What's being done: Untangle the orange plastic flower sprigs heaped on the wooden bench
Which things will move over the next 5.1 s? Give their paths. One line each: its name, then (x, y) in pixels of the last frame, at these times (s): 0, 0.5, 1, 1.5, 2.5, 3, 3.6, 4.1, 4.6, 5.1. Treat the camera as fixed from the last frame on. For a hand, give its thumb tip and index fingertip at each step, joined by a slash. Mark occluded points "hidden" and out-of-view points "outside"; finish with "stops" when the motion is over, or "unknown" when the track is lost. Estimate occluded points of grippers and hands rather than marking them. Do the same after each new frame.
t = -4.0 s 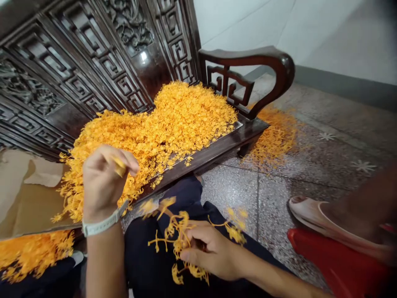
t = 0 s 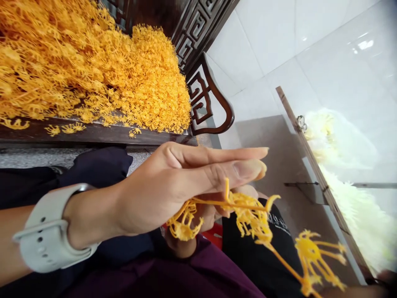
orange plastic flower sprig: (242, 214) (238, 208) (190, 172) (176, 185) (170, 196) (168, 176) (180, 161) (167, 162) (145, 194) (134, 194)
left hand: (259, 163)/(268, 160) (251, 161)/(255, 150) (209, 138)/(202, 139) (176, 164)/(168, 164) (165, 85)/(155, 101) (168, 175)/(164, 189) (190, 131)/(181, 131) (179, 121)/(174, 126) (153, 117)/(150, 117) (149, 25)/(149, 20)

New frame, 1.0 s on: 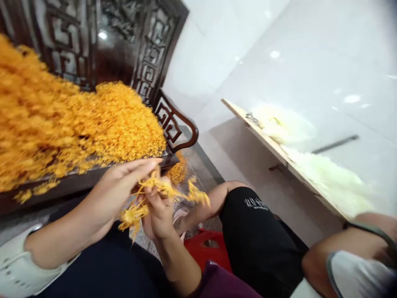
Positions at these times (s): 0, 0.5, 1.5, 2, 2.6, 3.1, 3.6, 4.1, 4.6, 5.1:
orange plastic flower sprig: (158, 192) (160, 207) (147, 220) (151, 202) (158, 183) (143, 189) (129, 227) (117, 231) (145, 193) (146, 188)
left hand: (158, 163)/(160, 162) (152, 188)/(147, 190) (121, 131)/(117, 144) (135, 202)/(137, 216) (157, 156)/(153, 157) (146, 151)/(142, 156) (120, 155)/(118, 156) (103, 92)/(104, 88) (149, 172)/(142, 181) (147, 164)/(141, 168)
right hand: (144, 183)/(145, 189) (161, 197)/(161, 199) (142, 210)/(139, 225) (151, 195)/(140, 206) (160, 182)/(149, 194) (148, 190)/(144, 205) (128, 239)/(127, 253) (120, 244)/(119, 256) (146, 191)/(140, 203) (147, 191)/(144, 204)

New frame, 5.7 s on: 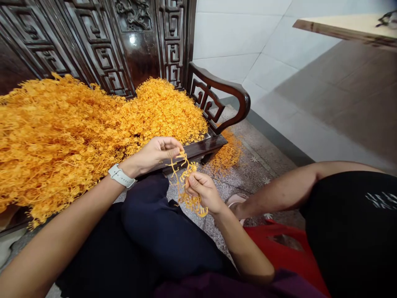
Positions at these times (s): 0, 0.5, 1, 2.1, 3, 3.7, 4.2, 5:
orange plastic flower sprig: (187, 180) (170, 220) (167, 216) (183, 173) (153, 168) (163, 169) (179, 223) (179, 215)
left hand: (182, 154)/(181, 149) (136, 118)/(132, 119) (136, 83)/(129, 75) (189, 154)/(185, 158) (156, 141)/(150, 149) (160, 140)/(160, 143) (138, 134)/(138, 139) (159, 148)/(157, 153)
right hand: (188, 177)/(187, 189) (179, 235)/(184, 240) (172, 233)/(182, 232) (187, 160)/(180, 163) (205, 289)/(214, 296) (162, 152)/(165, 157) (184, 242)/(185, 231) (178, 206)/(178, 210)

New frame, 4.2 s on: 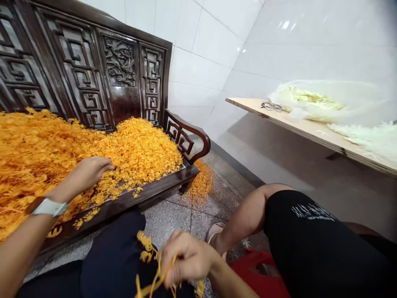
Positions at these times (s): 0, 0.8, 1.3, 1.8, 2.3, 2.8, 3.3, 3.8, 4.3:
orange plastic flower sprig: (158, 269) (158, 260) (168, 177) (141, 191) (142, 191) (141, 206) (139, 201) (122, 204) (130, 188)
left hand: (117, 171)/(116, 176) (138, 184)/(136, 189) (163, 192)/(163, 182) (144, 165)/(145, 171) (146, 172)/(153, 175) (156, 193)/(146, 202) (139, 195)/(128, 202) (127, 191)/(119, 194) (130, 182)/(122, 187)
right hand: (163, 291)/(165, 278) (157, 248)/(157, 254) (168, 172)/(169, 165) (171, 180)/(173, 172) (162, 172)/(159, 177) (177, 167)/(170, 176) (207, 178)/(203, 186) (135, 140)/(136, 154) (127, 194)/(140, 167)

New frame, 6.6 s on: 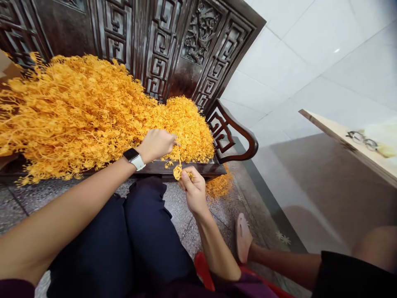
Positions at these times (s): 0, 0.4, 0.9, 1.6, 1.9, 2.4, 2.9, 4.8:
orange plastic flower sprig: (179, 160) (189, 164) (155, 122) (165, 138) (177, 146) (140, 124) (169, 150) (149, 131)
left hand: (172, 141)/(169, 142) (182, 143)/(179, 145) (156, 119)/(148, 127) (165, 131)/(156, 138) (177, 135)/(164, 138) (160, 119)/(147, 130) (169, 136)/(164, 139) (154, 130)/(142, 133)
right hand: (181, 172)/(180, 180) (193, 185)/(191, 191) (184, 275)/(181, 275) (181, 147)/(179, 146) (179, 147)/(179, 152) (157, 197)/(159, 204) (176, 149)/(175, 155) unknown

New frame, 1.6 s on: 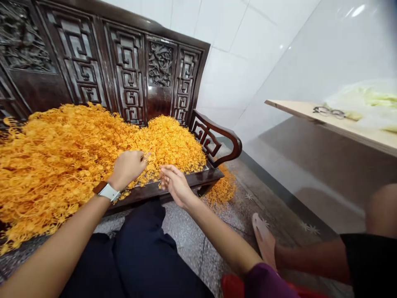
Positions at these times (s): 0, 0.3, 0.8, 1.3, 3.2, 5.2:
orange plastic flower sprig: (148, 161) (158, 167) (119, 156) (151, 174) (132, 159) (125, 163)
left hand: (145, 156)/(139, 164) (157, 156)/(147, 162) (137, 146)/(128, 159) (149, 159)/(147, 163) (135, 157)/(125, 163) (135, 147)/(132, 160)
right hand: (160, 168)/(161, 167) (158, 169)/(161, 173) (140, 230)/(147, 237) (154, 171)/(158, 177) unknown

